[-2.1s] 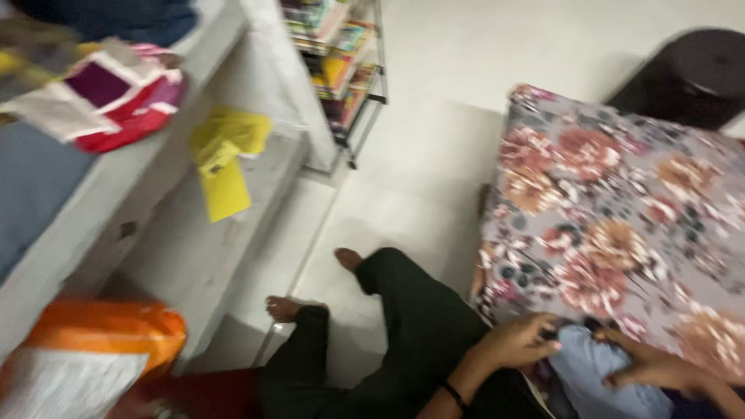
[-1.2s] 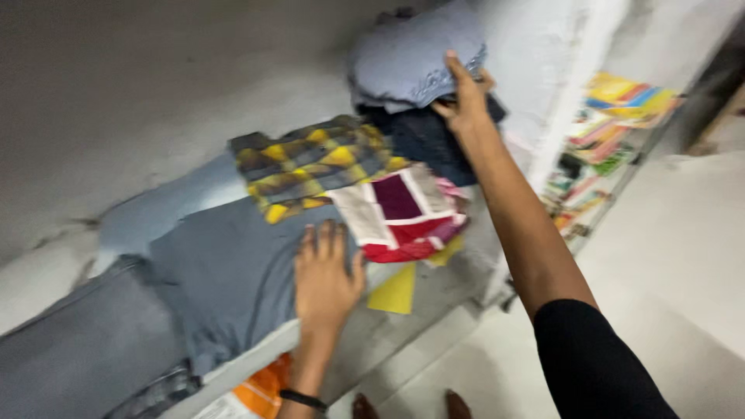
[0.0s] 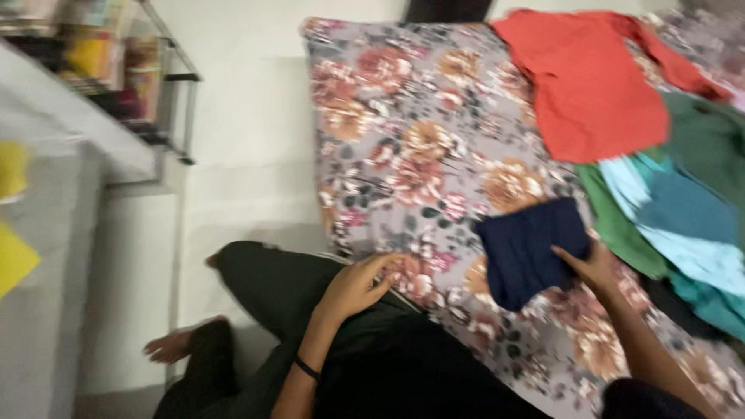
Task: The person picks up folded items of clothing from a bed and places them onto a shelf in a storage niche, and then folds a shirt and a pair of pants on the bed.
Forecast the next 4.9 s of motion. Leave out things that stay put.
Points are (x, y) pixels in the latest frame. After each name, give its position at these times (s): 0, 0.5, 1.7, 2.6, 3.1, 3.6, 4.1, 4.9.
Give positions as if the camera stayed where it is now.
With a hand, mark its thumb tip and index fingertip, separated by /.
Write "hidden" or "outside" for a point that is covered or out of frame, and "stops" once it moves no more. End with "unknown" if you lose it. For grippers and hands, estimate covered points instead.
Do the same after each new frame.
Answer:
navy folded garment: (533, 250) (543, 250) outside hidden hidden hidden hidden hidden
left hand: (390, 276)/(393, 258) (360, 243)/(373, 237) (152, 356)/(172, 343) (317, 275)/(322, 266) (302, 303)/(315, 292) (349, 292)/(360, 287) (356, 270)/(357, 268) (290, 211)/(296, 220)
right hand: (558, 253)/(575, 242) (553, 247)/(551, 230) outside (415, 233)/(416, 210) (409, 230)/(411, 208) (418, 242)/(420, 220) (418, 245)/(421, 221) (348, 205)/(377, 190)

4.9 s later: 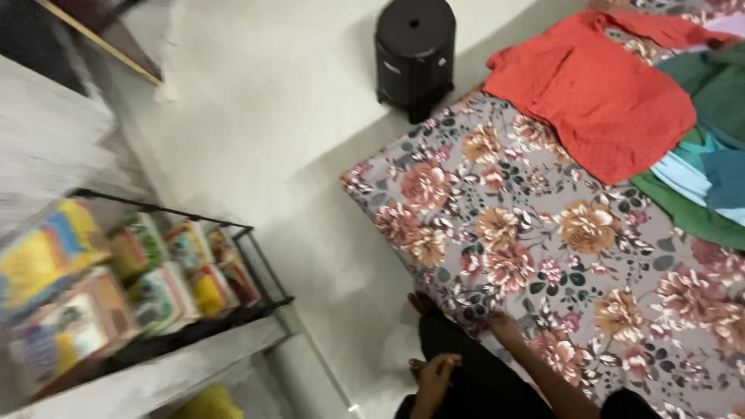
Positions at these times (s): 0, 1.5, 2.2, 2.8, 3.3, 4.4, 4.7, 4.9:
left hand: (451, 355)/(455, 356) (264, 145)/(262, 132) (299, 50)/(286, 46) (347, 5)/(336, 3) outside outside (575, 10)/(576, 15) (561, 34)/(563, 33)
right hand: (480, 320)/(491, 293) (370, 180)/(398, 169) (343, 99)/(347, 120) (362, 74)/(368, 89) (404, 87)/(400, 97) (462, 46)/(455, 52) (491, 91)/(484, 102) (502, 88)/(492, 96)

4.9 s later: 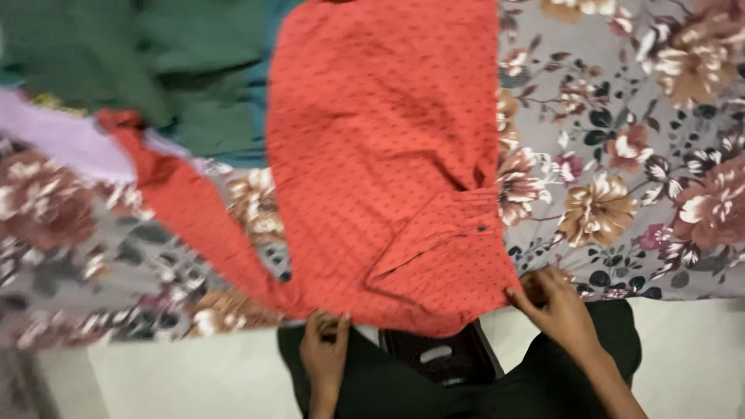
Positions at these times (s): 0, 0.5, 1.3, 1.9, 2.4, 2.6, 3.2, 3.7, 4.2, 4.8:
red dotted shirt: (384, 169) (394, 197) (405, 222) (400, 199) (385, 216) (386, 219) (379, 177) (377, 186) (389, 222) (385, 212)
left hand: (343, 314)/(333, 314) (334, 318)/(330, 325) (434, 345)/(421, 331) (291, 261)/(295, 251) (225, 335)/(214, 309) (267, 317)/(233, 287) (261, 304)/(222, 306) (251, 313)/(217, 303) (372, 344)/(368, 305) (360, 310)/(335, 293)
right hand: (512, 292)/(528, 287) (533, 282)/(530, 279) (500, 321)/(518, 306) (488, 313)/(499, 298) (476, 321)/(467, 313) (476, 330)/(470, 319) (472, 82)/(484, 71) (427, 77)/(441, 46) (474, 331)/(466, 315) (483, 309)/(496, 294)

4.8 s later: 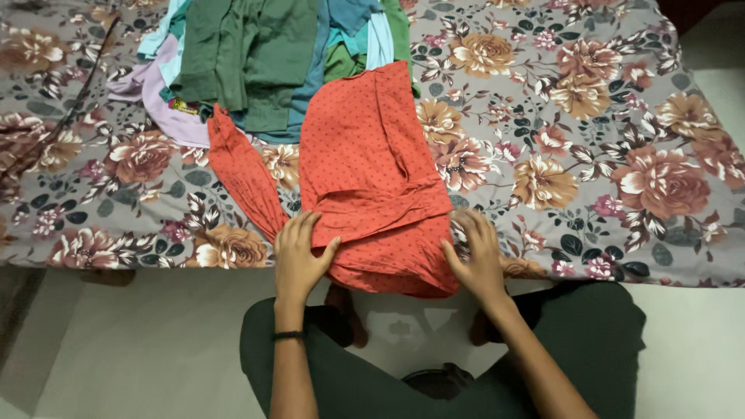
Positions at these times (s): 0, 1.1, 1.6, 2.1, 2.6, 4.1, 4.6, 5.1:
red dotted shirt: (367, 180) (361, 178) (370, 181) (366, 180) (373, 182) (367, 183) (388, 168) (394, 165)
left hand: (335, 238)/(315, 214) (313, 216)/(311, 221) (401, 240)/(398, 234) (415, 240)/(402, 222) (434, 243)/(440, 242) (440, 283)/(445, 236) (450, 255)/(459, 226) (431, 242)/(429, 221)
right hand: (445, 244)/(453, 222) (403, 283)/(400, 270) (432, 256)/(444, 232) (442, 262)/(435, 236) (446, 245)/(450, 226) (424, 110)/(428, 103) (430, 56)/(431, 48) (471, 144)/(476, 134)

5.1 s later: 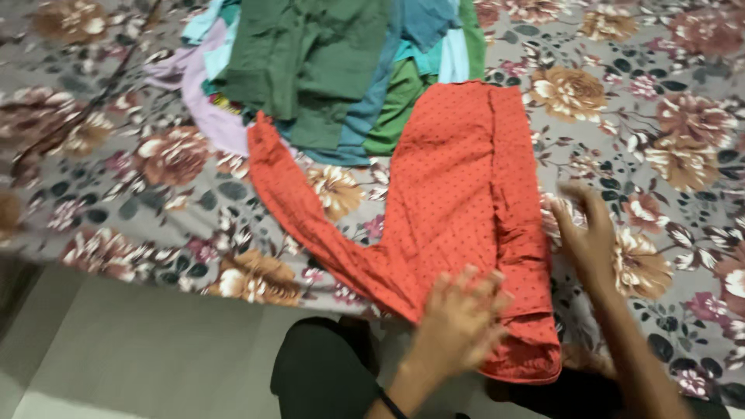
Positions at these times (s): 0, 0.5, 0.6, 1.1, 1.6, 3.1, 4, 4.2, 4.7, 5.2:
red dotted shirt: (466, 221) (457, 239) (459, 237) (458, 231) (465, 229) (468, 239) (459, 259) (462, 258) (457, 250) (462, 240)
left hand: (499, 326)/(500, 300) (294, 263)/(285, 249) (293, 260)/(283, 246) (275, 179)/(247, 165) (236, 142)/(226, 127) (277, 270)/(240, 258) (236, 319)/(221, 289) (241, 299)/(230, 281) (267, 287)/(255, 274) (253, 274)/(240, 269)
right hand: (554, 205)/(560, 193) (347, 294)/(346, 266) (329, 288)/(321, 267) (326, 301)/(317, 289) (330, 316)/(315, 311) outside (341, 278)/(336, 280) (340, 254)/(336, 250) (331, 285)/(322, 267) (337, 265)/(332, 260)

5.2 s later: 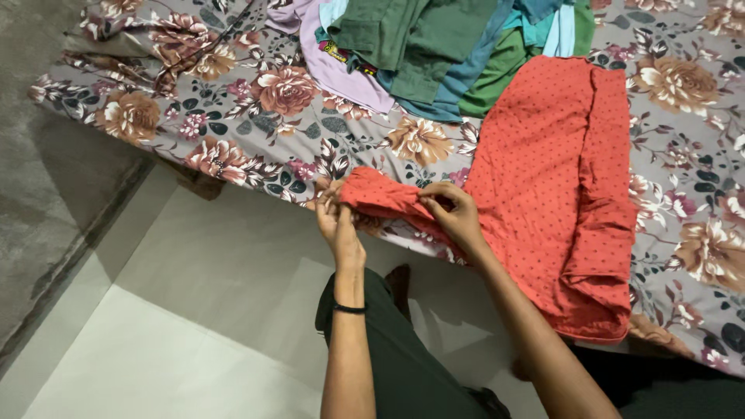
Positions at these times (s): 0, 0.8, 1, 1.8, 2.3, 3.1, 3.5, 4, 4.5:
red dotted shirt: (549, 196) (552, 198) (557, 205) (556, 199) (555, 204) (558, 202) (557, 197) (580, 196) (596, 191)
left hand: (346, 200)/(335, 194) (348, 217)/(337, 205) (353, 218)/(341, 203) (345, 216)/(340, 204) (341, 213)/(332, 197) (473, 229)/(455, 203) (442, 220)/(418, 201) (502, 244)/(490, 232) (545, 269)/(555, 236)
right hand: (425, 202)/(422, 196) (422, 200)/(422, 196) (423, 202)/(422, 197) (422, 204)/(421, 197) (415, 212)/(415, 202) (484, 287)/(477, 280) (543, 271)/(533, 265) (554, 272)/(543, 265) (537, 280)/(556, 243)

